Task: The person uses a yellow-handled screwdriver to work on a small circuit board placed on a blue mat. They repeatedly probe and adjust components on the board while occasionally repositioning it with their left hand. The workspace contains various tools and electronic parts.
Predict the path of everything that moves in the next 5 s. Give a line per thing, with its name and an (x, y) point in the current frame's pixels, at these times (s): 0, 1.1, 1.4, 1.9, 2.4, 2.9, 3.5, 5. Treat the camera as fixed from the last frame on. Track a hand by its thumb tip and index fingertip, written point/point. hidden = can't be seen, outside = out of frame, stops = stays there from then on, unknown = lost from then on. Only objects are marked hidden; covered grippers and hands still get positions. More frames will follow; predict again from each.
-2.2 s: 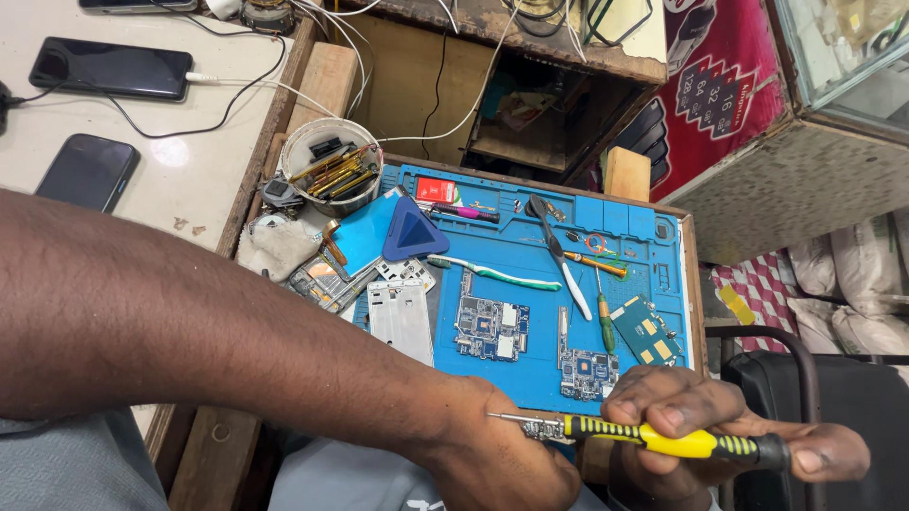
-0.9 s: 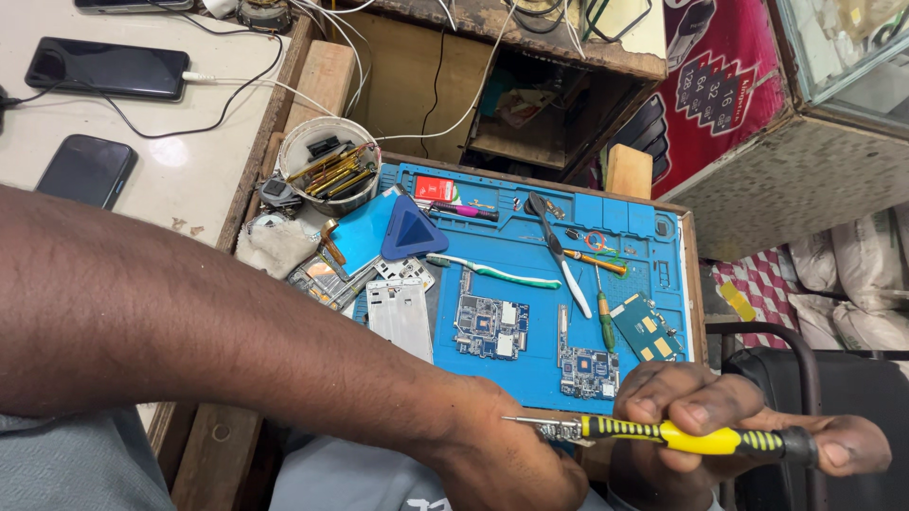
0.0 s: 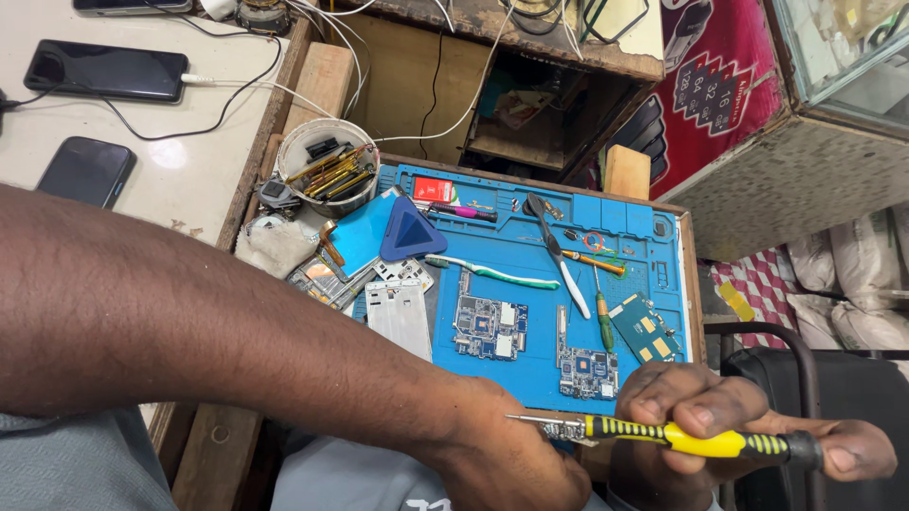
yellow and black screwdriver: (693, 441) (698, 437) (687, 433) (686, 396) (653, 342) (578, 275) (570, 266) (554, 271)
left hand: (523, 447)/(506, 424) (527, 445)/(514, 420) (530, 442)/(511, 422) (516, 442)/(493, 427) (475, 496)/(474, 465) (420, 393)/(408, 417) (447, 412)/(428, 413) (148, 164)/(171, 187)
right hand: (843, 445)/(710, 434) (805, 437)/(785, 437) (791, 440)/(830, 448) (669, 404)/(814, 395) (650, 349)/(749, 352) (577, 284)/(638, 266) (570, 277)/(624, 257) (555, 281)/(602, 255)

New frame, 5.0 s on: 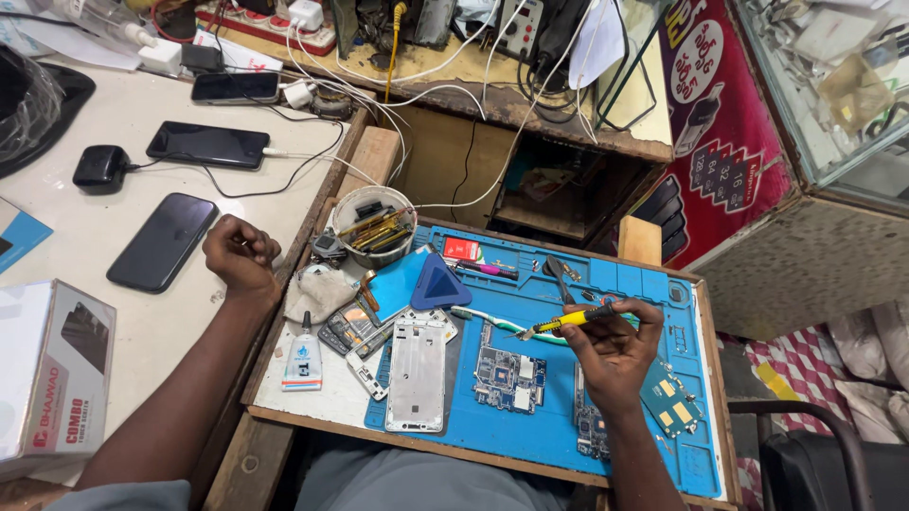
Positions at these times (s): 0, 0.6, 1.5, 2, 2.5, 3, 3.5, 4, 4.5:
yellow and black screwdriver: (570, 319) (571, 322) (574, 322) (567, 323) (535, 330) (529, 335) (522, 338) (518, 341) (515, 345)
left hand: (229, 219)/(243, 237) (262, 191)/(257, 212) (535, 422)/(503, 412) (542, 427)/(517, 397) (478, 394)/(493, 368) (478, 409)/(493, 375) stops
right hand: (571, 328)/(614, 305) (571, 328)/(615, 306) (572, 331)/(617, 308) (561, 333)/(603, 306) (527, 344)/(544, 311) (522, 351)/(540, 317) (520, 355)/(537, 322) (517, 363)/(530, 326) (511, 367)/(526, 326)

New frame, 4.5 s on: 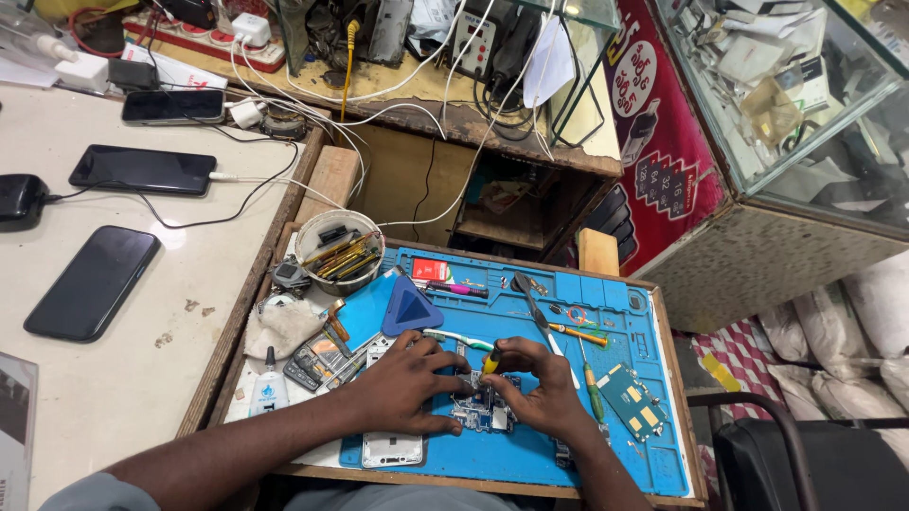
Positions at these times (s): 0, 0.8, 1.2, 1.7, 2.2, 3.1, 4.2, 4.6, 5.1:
yellow and black screwdriver: (490, 363) (493, 360) (502, 352) (503, 348) (502, 348) (505, 348) (516, 346) (508, 348) (519, 342)
small blue circuit board with silver slots: (483, 402) (485, 407) (489, 408) (495, 397) (497, 389) (487, 401) stops
right hand: (487, 385)/(500, 344) (489, 380)/(509, 337) (496, 372)/(517, 329) (496, 371)/(519, 328) (500, 366)/(520, 323) (502, 362)/(525, 322) (508, 361)/(529, 319) stops

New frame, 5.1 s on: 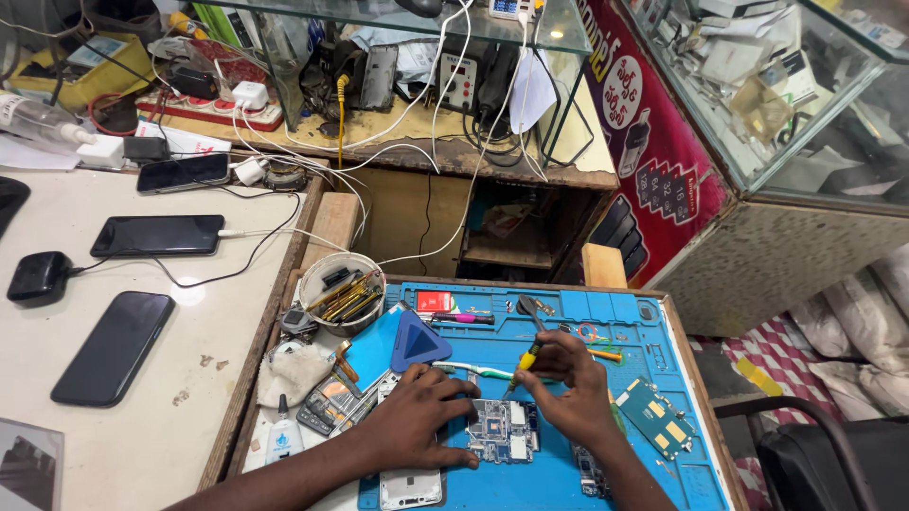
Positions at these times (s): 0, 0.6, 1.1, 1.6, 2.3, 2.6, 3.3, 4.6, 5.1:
yellow and black screwdriver: (525, 362) (524, 358) (515, 367) (525, 364) (523, 363) (516, 370) (507, 376) (504, 385) (520, 367)
left hand: (473, 471)/(467, 419) (472, 468)/(467, 418) (472, 470)/(469, 415) (473, 471)/(470, 416) (469, 469)/(464, 419) (470, 470)/(469, 413) (471, 472)/(468, 415) (473, 464)/(484, 387) (473, 466)/(488, 374)
right hand: (518, 378)/(535, 334) (517, 377)/(537, 337) (513, 379)/(531, 337) (518, 379)/(537, 338) (517, 377)/(537, 336) (510, 390)/(525, 344) (505, 394)/(523, 349) (502, 401)/(527, 354) (511, 386)/(538, 346)

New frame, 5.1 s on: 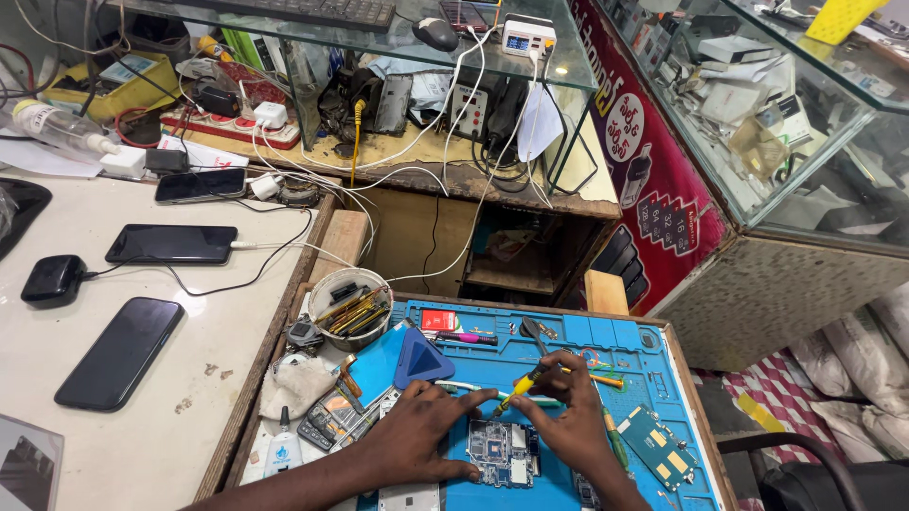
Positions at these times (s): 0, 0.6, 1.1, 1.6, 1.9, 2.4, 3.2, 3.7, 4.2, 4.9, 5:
yellow and black screwdriver: (523, 385) (526, 379) (512, 391) (524, 385) (528, 383) (534, 378) (531, 367) (539, 367) (527, 370) (516, 390) (529, 375)
small blue circuit board with silver slots: (503, 453) (503, 452) (503, 452) (500, 449) (504, 446) (506, 445) (509, 424) stops
left hand: (474, 484)/(491, 391) (474, 483)/(493, 388) (473, 481)/(495, 391) (470, 480)/(491, 394) (475, 474)/(479, 430) (477, 474)/(480, 428) (480, 452)/(483, 411) stops
right hand: (513, 404)/(540, 364) (516, 396)/(545, 358) (510, 403)/(538, 363) (516, 405)/(542, 363) (518, 400)/(542, 355) (525, 392)/(547, 352) (526, 378)/(549, 337) (526, 381)/(546, 337) (519, 390)/(532, 345) (514, 408)/(519, 357) (520, 397)/(531, 349)

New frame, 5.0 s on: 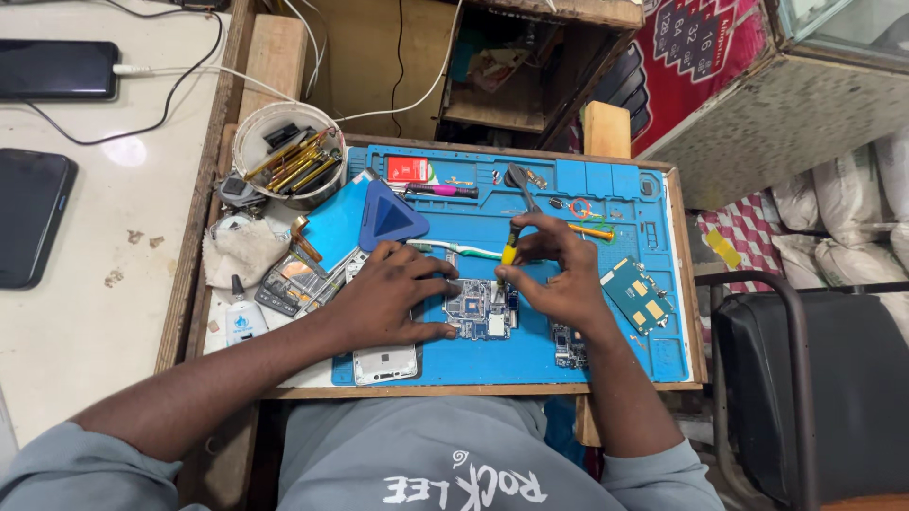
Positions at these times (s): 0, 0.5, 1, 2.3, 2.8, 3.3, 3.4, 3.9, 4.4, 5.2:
yellow and black screwdriver: (508, 254) (490, 270) (484, 272) (504, 250) (489, 264) stops
left hand: (450, 341)/(453, 295) (450, 340)/(452, 295) (449, 341)/(453, 295) (447, 342)/(451, 297) (447, 340)/(452, 307) (417, 281)/(423, 287) (415, 273)/(417, 284) (374, 263)/(363, 266) (55, 182)/(102, 197) (102, 137)/(138, 159)
right hand: (497, 278)/(512, 225) (483, 287)/(501, 231) (481, 291)/(494, 237) (492, 270)/(517, 220) (483, 284)/(502, 231) stops

